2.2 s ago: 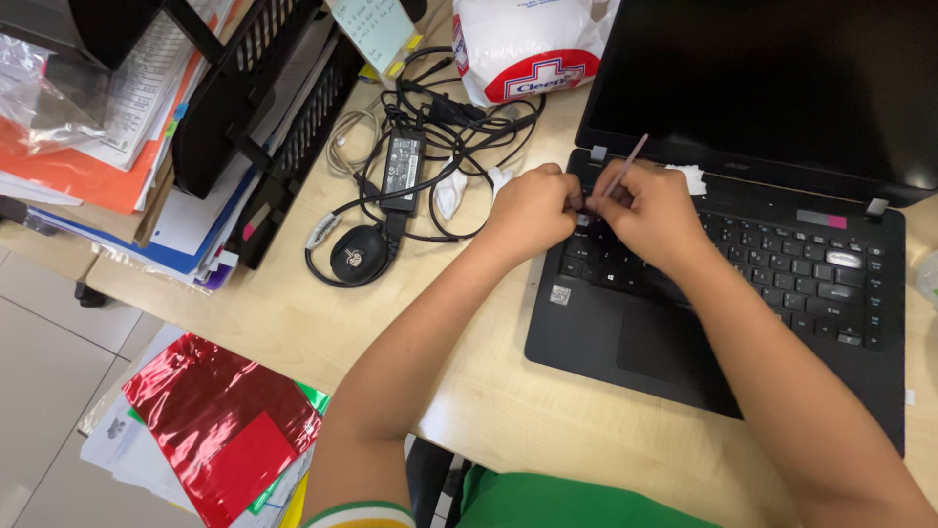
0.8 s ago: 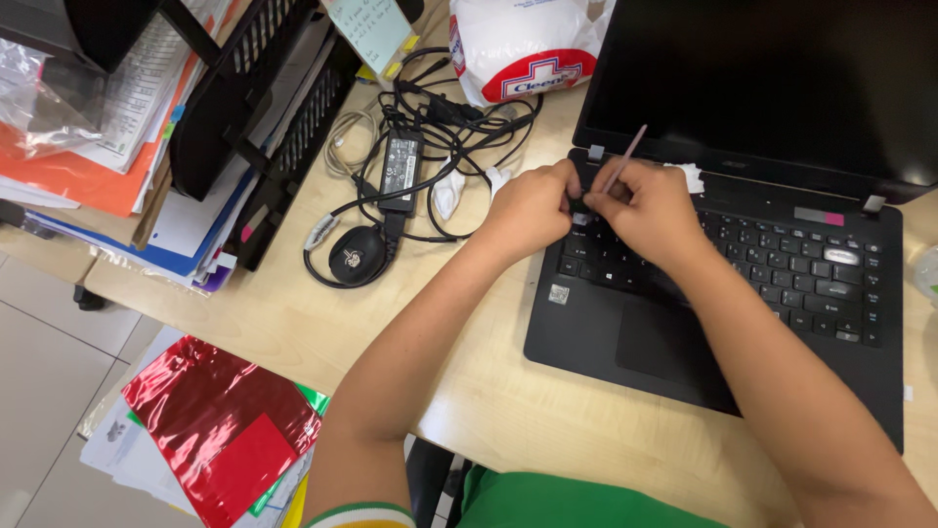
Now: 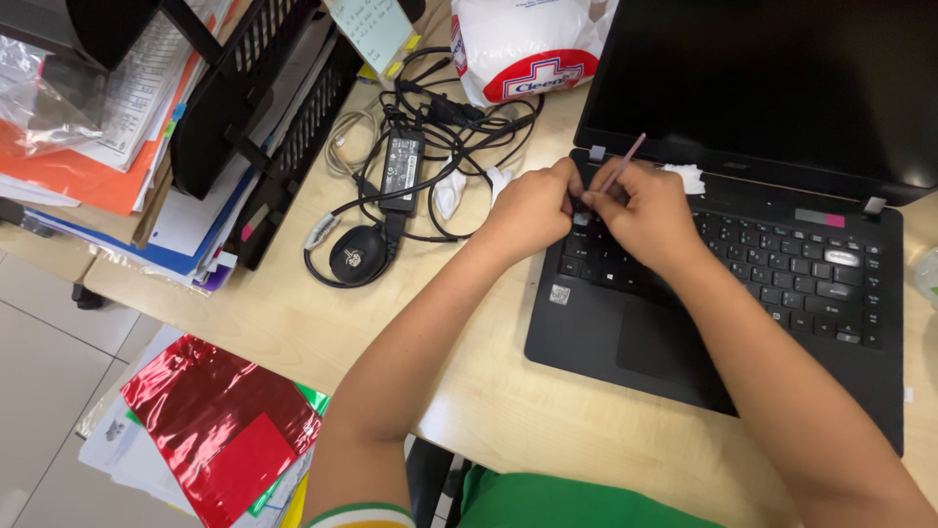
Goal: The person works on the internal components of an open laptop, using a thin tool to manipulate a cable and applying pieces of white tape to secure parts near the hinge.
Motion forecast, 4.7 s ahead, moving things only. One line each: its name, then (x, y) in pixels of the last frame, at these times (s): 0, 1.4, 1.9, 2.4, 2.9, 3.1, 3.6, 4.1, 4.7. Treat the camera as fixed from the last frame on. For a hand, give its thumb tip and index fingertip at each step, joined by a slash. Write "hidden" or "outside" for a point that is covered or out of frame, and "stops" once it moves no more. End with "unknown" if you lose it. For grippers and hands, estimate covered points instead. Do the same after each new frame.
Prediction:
thin pink-handled brush: (617, 170) (617, 168) (608, 172) (628, 165) (616, 169) (618, 166) (621, 165) (644, 152) (627, 170)
right hand: (589, 196)/(598, 189) (585, 193)/(594, 191) (577, 208)/(587, 203) (587, 193)/(596, 192) (584, 205)/(592, 200) (586, 199)/(595, 195) (583, 201)/(592, 198) (602, 178)/(614, 178) (589, 186)/(588, 188)

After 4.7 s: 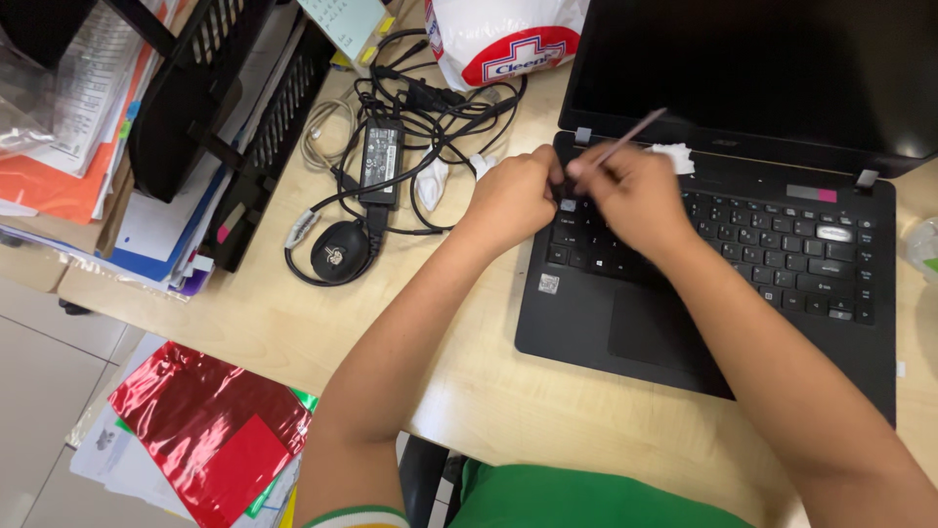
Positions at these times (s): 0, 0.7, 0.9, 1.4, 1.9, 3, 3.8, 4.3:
thin pink-handled brush: (614, 148) (606, 151) (608, 148) (602, 174) (606, 184) (609, 174) stops
right hand: (576, 167)/(575, 169) (574, 176)/(573, 178) (575, 176)/(575, 177) (574, 196)/(573, 193) (575, 205)/(569, 199) (583, 190)/(577, 181) stops

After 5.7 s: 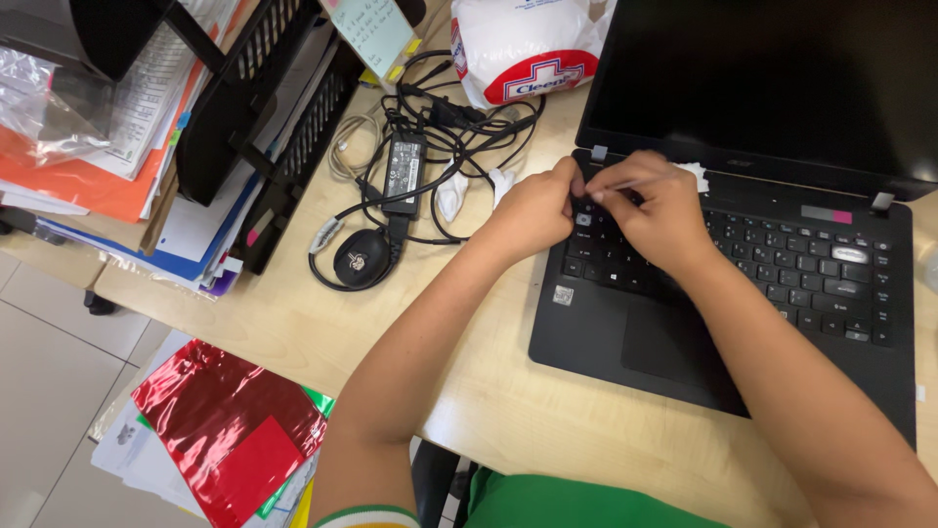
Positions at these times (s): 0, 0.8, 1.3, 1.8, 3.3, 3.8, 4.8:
right hand: (601, 193)/(597, 185) (595, 197)/(592, 186) (591, 202)/(590, 190) (594, 208)/(591, 196) (589, 211)/(587, 200) (592, 203)/(589, 196) (583, 213)/(580, 201)

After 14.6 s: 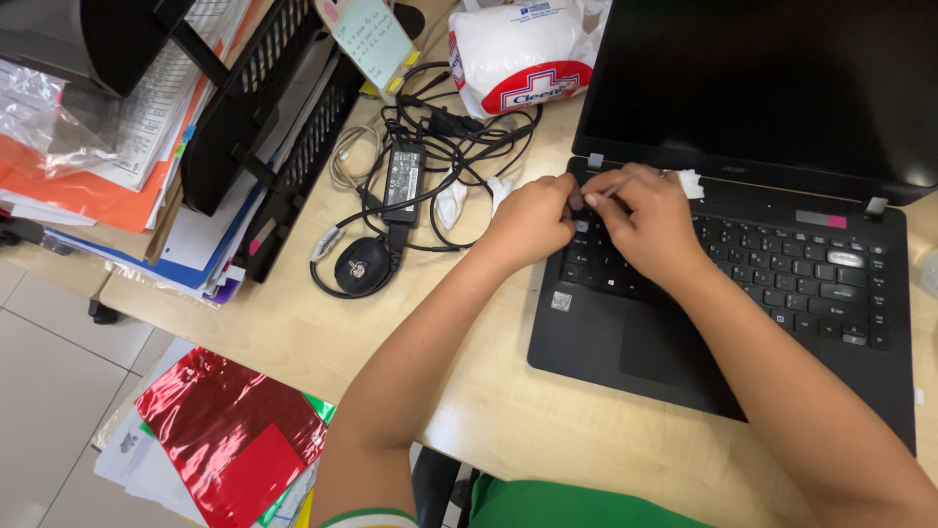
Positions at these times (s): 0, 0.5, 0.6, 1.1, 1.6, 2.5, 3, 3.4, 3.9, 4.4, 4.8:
thin pink-handled brush: (610, 191) (614, 186) (614, 184) (642, 170) (633, 185) (637, 184) (646, 165) (631, 178) (627, 179) (618, 191) (637, 163)
left hand: (563, 221)/(571, 206) (561, 221)/(569, 206) (562, 222)/(571, 208) (560, 223)/(568, 208) (554, 212)/(561, 200) (552, 217)/(561, 203) (567, 244)/(572, 232) (573, 251)/(565, 238) (559, 216)/(556, 210) (548, 202)/(556, 193) (563, 200)/(566, 185)
right hand: (595, 198)/(592, 195) (592, 203)/(589, 197) (593, 197)/(592, 192) (603, 190)/(606, 183) (593, 200)/(593, 195) (599, 188)/(600, 182) (610, 190)/(611, 187) (595, 199)/(601, 202) (589, 203)/(595, 203) (584, 196)/(590, 197) (609, 178)/(606, 183)

